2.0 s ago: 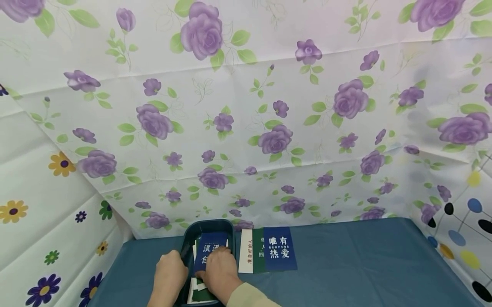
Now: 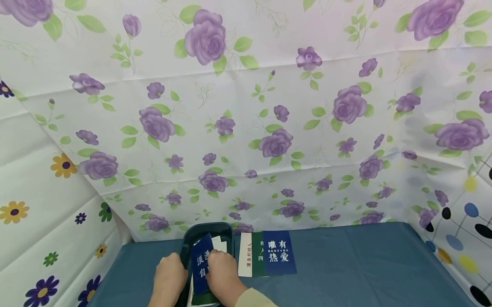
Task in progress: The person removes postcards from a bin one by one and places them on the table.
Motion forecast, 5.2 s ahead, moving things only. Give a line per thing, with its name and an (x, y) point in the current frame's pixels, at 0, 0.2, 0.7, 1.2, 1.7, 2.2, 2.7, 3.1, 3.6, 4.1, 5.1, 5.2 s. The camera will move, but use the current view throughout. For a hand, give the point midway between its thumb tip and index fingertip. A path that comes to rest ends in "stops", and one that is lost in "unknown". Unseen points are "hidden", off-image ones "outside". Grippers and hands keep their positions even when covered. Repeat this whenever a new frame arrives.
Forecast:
blue postcard reading 浪漫自由: (204, 263) (205, 264) (204, 266) (205, 268) (210, 258) (226, 247) (245, 239) (262, 234) (282, 233) (291, 243) (291, 251) (291, 251)
right hand: (209, 263) (209, 262) (211, 261) (212, 262) (220, 252) (236, 243) (254, 237) (270, 233) (290, 234) (297, 242) (298, 250) (298, 251)

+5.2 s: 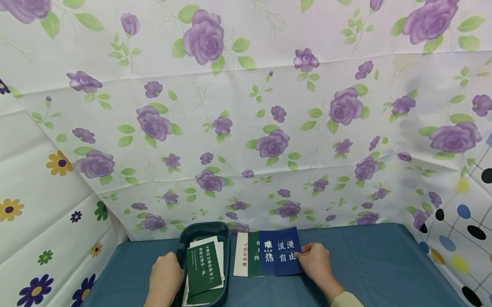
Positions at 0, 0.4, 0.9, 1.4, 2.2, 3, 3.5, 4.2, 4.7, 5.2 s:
right hand: (294, 251) (294, 251) (293, 252) (293, 252) (293, 252) (293, 253) (293, 251) (268, 241) (233, 241) (210, 251)

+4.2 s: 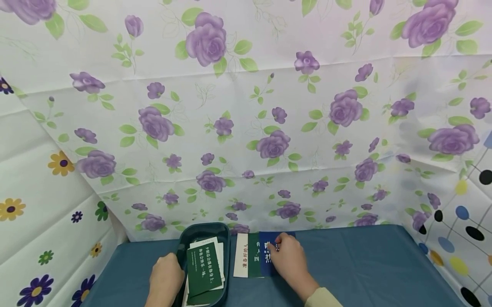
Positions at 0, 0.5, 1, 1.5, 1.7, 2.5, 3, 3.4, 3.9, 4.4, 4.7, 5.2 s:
right hand: (268, 242) (233, 241) (210, 251) (204, 263) (204, 265) (203, 266) (203, 267) (203, 269) (203, 264) (203, 267) (201, 266) (202, 263)

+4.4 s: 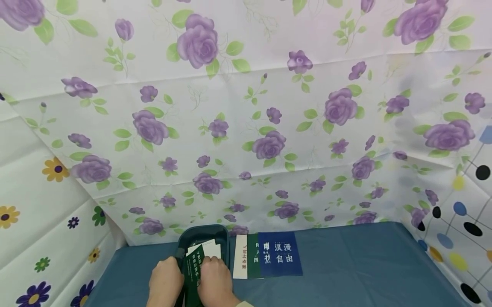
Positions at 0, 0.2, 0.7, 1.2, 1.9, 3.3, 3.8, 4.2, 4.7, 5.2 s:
green postcard with white text: (196, 273) (196, 273) (196, 273) (197, 272) (206, 265) (263, 239) (285, 239) (298, 246) (300, 251) (298, 251)
right hand: (202, 270) (200, 268) (201, 265) (201, 264) (213, 256) (269, 233) (290, 234) (303, 240) (306, 246) (303, 246)

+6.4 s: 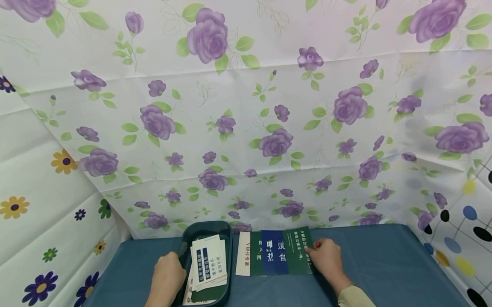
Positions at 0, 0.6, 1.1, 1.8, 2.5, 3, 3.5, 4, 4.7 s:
right hand: (305, 248) (304, 247) (303, 249) (304, 248) (303, 246) (285, 236) (243, 241) (216, 249) (205, 259)

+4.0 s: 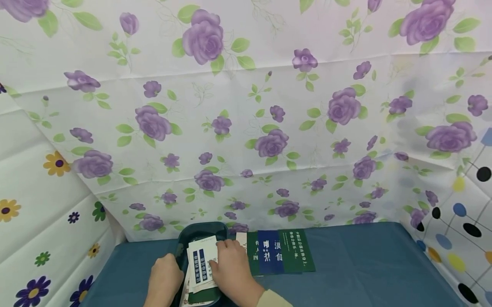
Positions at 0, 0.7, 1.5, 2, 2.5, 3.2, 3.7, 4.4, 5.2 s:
white postcard with two blue stripes: (205, 263) (204, 263) (203, 263) (198, 266) (194, 263) (193, 263) (192, 257) (201, 249) (237, 231)
right hand: (213, 250) (201, 260) (203, 268) (204, 267) (204, 258) (199, 267) (199, 261) (209, 250) (246, 231)

